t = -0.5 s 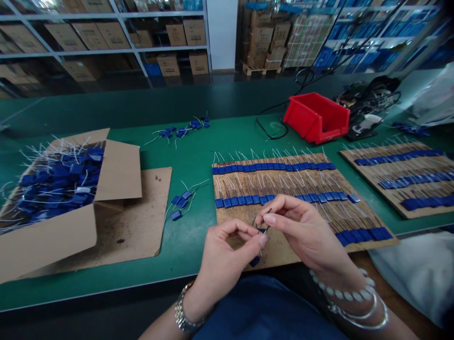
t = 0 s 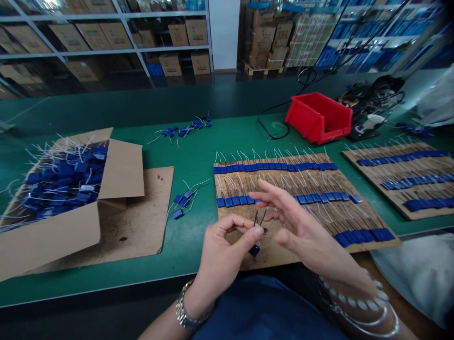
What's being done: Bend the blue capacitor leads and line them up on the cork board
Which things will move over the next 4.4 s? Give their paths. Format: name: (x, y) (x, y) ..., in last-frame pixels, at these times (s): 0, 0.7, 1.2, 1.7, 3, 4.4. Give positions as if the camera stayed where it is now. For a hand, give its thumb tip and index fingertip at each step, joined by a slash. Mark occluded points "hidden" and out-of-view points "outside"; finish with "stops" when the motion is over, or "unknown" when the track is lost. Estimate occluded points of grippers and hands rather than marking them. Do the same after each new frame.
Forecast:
blue capacitor: (254, 250) (258, 230) (268, 226) (264, 228) (293, 248) hidden
left hand: (262, 228)/(255, 232) (250, 208)/(243, 212) (260, 218)/(256, 220) (251, 207)/(246, 211) (280, 253)/(272, 248) (185, 219)/(176, 211)
right hand: (262, 236)/(254, 200) (254, 237)/(249, 237) (261, 229)/(255, 236) (258, 233)/(255, 240) (294, 251)/(299, 252) (272, 241)/(270, 231)

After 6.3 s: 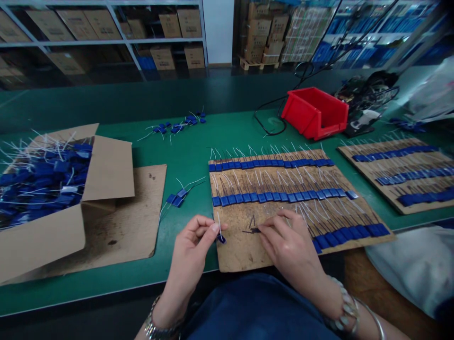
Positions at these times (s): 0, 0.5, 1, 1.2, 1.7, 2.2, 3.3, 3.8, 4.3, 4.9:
blue capacitor: (221, 239) (226, 238) (234, 242) (244, 248) (246, 255) (247, 255) (252, 259) (252, 256) (249, 252) (246, 245)
left hand: (220, 223)/(215, 229) (231, 226)/(222, 231) (241, 225)/(235, 232) (254, 230)/(248, 239) (258, 235)/(252, 246) (260, 235)/(253, 245) (266, 237)/(259, 246) (264, 234)/(258, 246) (253, 227)/(246, 233) (238, 213)/(233, 208)
right hand: (263, 233)/(260, 229) (264, 228)/(263, 231) (267, 224)/(265, 222) (269, 217)/(268, 216) (265, 213)/(265, 213) (264, 217)/(264, 216) (262, 215)/(262, 215) (259, 218)/(256, 219) (249, 251)/(248, 210) (245, 251)/(246, 259)

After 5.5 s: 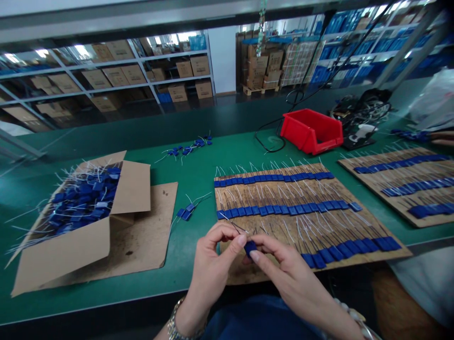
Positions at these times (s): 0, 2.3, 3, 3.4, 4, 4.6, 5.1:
blue capacitor: (250, 248) hidden (275, 261) (282, 256) (280, 256) (279, 255) hidden
bunch of thin black sleeves: (259, 238) (259, 238) (259, 238) (259, 238) (259, 238) (246, 242) (243, 246)
right hand: (251, 251)/(240, 243) (312, 240)/(305, 226) (284, 269)/(282, 252) (285, 260)/(283, 250) (283, 261)/(280, 252) (277, 261)/(277, 247) (255, 241)/(248, 235)

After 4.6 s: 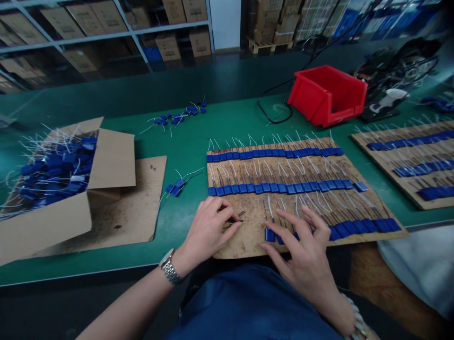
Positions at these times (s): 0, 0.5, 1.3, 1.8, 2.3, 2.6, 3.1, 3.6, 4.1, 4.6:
blue capacitor: (176, 190) (176, 190) (167, 188) (198, 228) (211, 233) (216, 245) (221, 258) (221, 255) (226, 213) hidden
left hand: (241, 223)/(237, 220) (171, 195)/(166, 189) (180, 186)/(177, 182) (192, 211)/(206, 216) (205, 209)/(215, 209) (217, 222)/(218, 222) (223, 227)/(220, 237) (225, 226)/(221, 235) (226, 232)/(221, 221) (211, 213)/(210, 215)
right hand: (267, 240)/(268, 227) (245, 220)/(239, 214) (249, 213)/(245, 218) (238, 217)/(237, 221) (214, 241)/(214, 243) (227, 210)/(234, 209) (226, 209)/(232, 210) (225, 215)/(230, 215) (229, 218)/(228, 222) (250, 211)/(253, 212)

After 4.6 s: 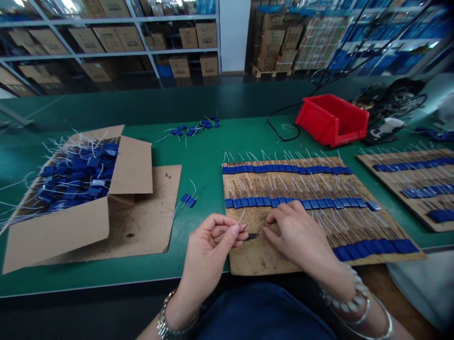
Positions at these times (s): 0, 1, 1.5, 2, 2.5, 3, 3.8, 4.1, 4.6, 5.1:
blue capacitor: hidden hidden hidden hidden (262, 235) (254, 242) (251, 244) (254, 240) (253, 244) (262, 237)
left hand: (241, 224)/(236, 226) (258, 234)/(249, 238) (261, 236)/(252, 238) (254, 228)/(245, 217) (243, 210)/(239, 203) (233, 210)/(228, 214) (232, 222)/(230, 226) (240, 227)/(241, 236) (243, 219)/(239, 224) (255, 235)/(248, 222)
right hand: (269, 224)/(272, 225) (273, 210)/(274, 207) (269, 212)/(272, 212) (260, 248)/(246, 229) (257, 242)/(245, 249) (250, 249)/(240, 256) (247, 249)/(243, 265) (250, 246)/(246, 262) (251, 250)/(249, 270) (266, 239)/(257, 249)

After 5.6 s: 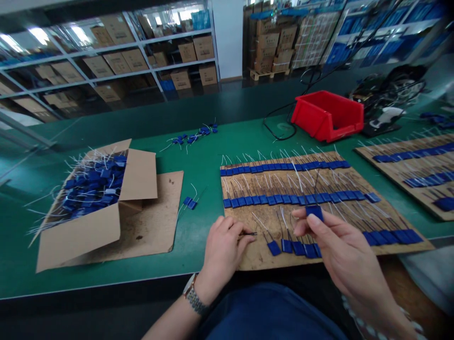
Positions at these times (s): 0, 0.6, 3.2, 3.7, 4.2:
blue capacitor: (314, 213) (273, 240) (265, 253) (265, 253) hidden
bunch of thin black sleeves: (250, 233) (217, 219) (216, 221) (204, 219) hidden
left hand: (254, 238)/(249, 235) (220, 234)/(212, 221) (223, 222)/(221, 217) (202, 220)/(204, 223) (217, 218)/(220, 221)
right hand: (309, 218)/(298, 214) (266, 242)/(257, 244) unknown

